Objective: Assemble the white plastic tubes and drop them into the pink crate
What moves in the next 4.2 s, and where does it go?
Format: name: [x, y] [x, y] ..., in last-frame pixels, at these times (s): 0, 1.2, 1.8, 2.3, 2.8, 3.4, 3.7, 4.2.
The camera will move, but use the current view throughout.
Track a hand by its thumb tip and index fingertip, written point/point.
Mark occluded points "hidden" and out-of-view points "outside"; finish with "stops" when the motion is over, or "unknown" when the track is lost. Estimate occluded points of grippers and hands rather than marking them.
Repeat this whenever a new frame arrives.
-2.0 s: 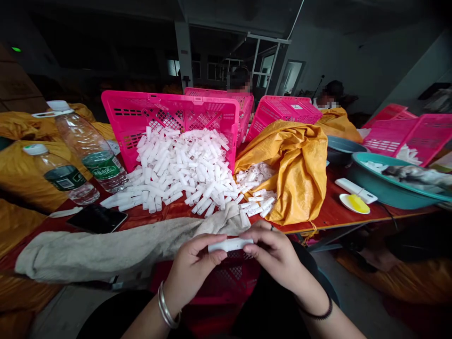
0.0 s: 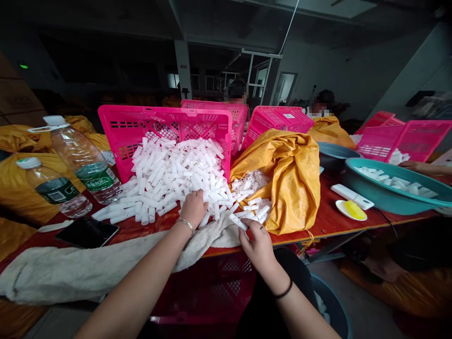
white plastic tube: [239, 222] [258, 272] [258, 276] [245, 261] [247, 266] [244, 267] [242, 267] [230, 262]
left hand: [206, 203]/[205, 196] [202, 278]/[216, 265] unknown
right hand: [242, 230]/[240, 222] [272, 280]/[274, 278] [274, 283]/[275, 279] [254, 262]/[261, 263] [257, 269]/[249, 266] [256, 270]/[248, 273] [252, 268]/[246, 272] [274, 250]/[257, 254]

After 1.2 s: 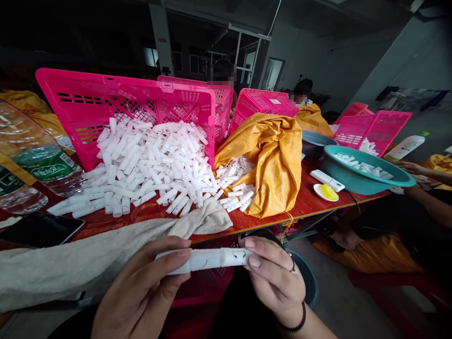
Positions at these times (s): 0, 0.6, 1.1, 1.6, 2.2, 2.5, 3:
white plastic tube: [236, 257] [235, 262] [224, 247] [225, 252] [223, 253] [220, 253] [209, 250]
right hand: [251, 264]/[251, 263] [253, 267]/[252, 264] [233, 248]/[241, 247] [236, 254]/[227, 252] [235, 255]/[226, 259] [231, 254]/[224, 258] [255, 233]/[237, 239]

